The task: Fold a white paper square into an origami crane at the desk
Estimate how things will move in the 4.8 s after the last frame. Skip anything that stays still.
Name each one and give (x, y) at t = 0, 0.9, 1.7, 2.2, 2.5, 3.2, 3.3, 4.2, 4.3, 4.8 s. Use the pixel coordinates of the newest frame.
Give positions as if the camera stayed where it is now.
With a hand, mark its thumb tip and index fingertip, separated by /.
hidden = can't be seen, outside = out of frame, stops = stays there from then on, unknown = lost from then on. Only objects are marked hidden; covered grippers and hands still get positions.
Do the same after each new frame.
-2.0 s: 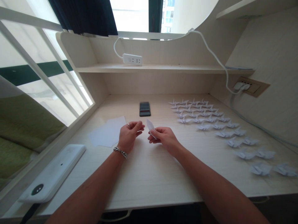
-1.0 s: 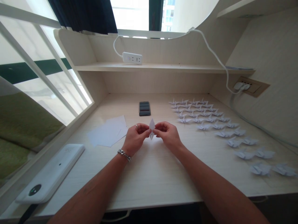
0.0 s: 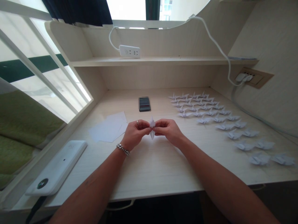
left hand: (154, 129)/(151, 127) (153, 128)/(152, 127) (154, 130)/(152, 128) (154, 130)/(148, 127) (153, 129)/(147, 126) (150, 126)/(145, 124) (150, 126)/(145, 124) (152, 127)/(146, 125) (152, 126)/(146, 125) (152, 126)/(148, 124)

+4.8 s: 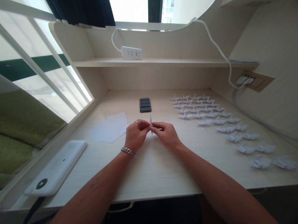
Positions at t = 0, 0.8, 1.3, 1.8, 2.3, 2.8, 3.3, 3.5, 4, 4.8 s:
partly folded white paper crane: (151, 125) (153, 127) (154, 132) (154, 131) (153, 132) (153, 133) (152, 132) (152, 130) (153, 127) (153, 126)

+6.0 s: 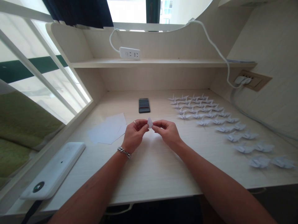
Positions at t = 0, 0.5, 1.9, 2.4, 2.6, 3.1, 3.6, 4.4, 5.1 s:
partly folded white paper crane: (150, 123) (152, 125) (153, 128) (154, 130) (154, 130) (151, 130) (148, 130) (149, 127) (151, 128)
left hand: (151, 125)/(149, 123) (154, 128)/(151, 126) (154, 129)/(153, 121) (155, 131)/(153, 125) (155, 131)/(153, 125) (152, 126)/(151, 128) (149, 125)/(148, 128) (149, 124)/(150, 125) (152, 127)/(149, 125)
right hand: (151, 127)/(151, 124) (151, 126)/(153, 125) (153, 124)/(156, 122) (153, 125)/(157, 122) (153, 125)/(156, 120) (148, 131)/(150, 132) (147, 133)/(150, 137) (151, 128)/(151, 128) (152, 128)/(153, 125)

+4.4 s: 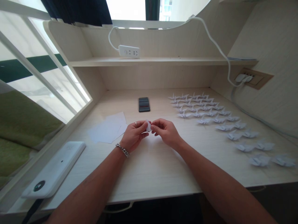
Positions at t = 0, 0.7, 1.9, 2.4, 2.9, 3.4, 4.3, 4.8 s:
partly folded white paper crane: (149, 126) (151, 127) (151, 132) (151, 134) (150, 134) (149, 134) (150, 127) (150, 126)
left hand: (149, 123)/(150, 124) (151, 126)/(149, 124) (153, 129)/(152, 129) (155, 133)/(153, 134) (154, 132)/(152, 134) (152, 133)/(150, 135) (151, 127)/(151, 127) (151, 126)/(149, 125)
right hand: (150, 127)/(151, 127) (152, 127)/(153, 124) (153, 131)/(153, 130) (154, 132)/(153, 133) (154, 131)/(153, 133) (154, 132)/(156, 135) (154, 127)/(151, 129) (154, 126)/(151, 128)

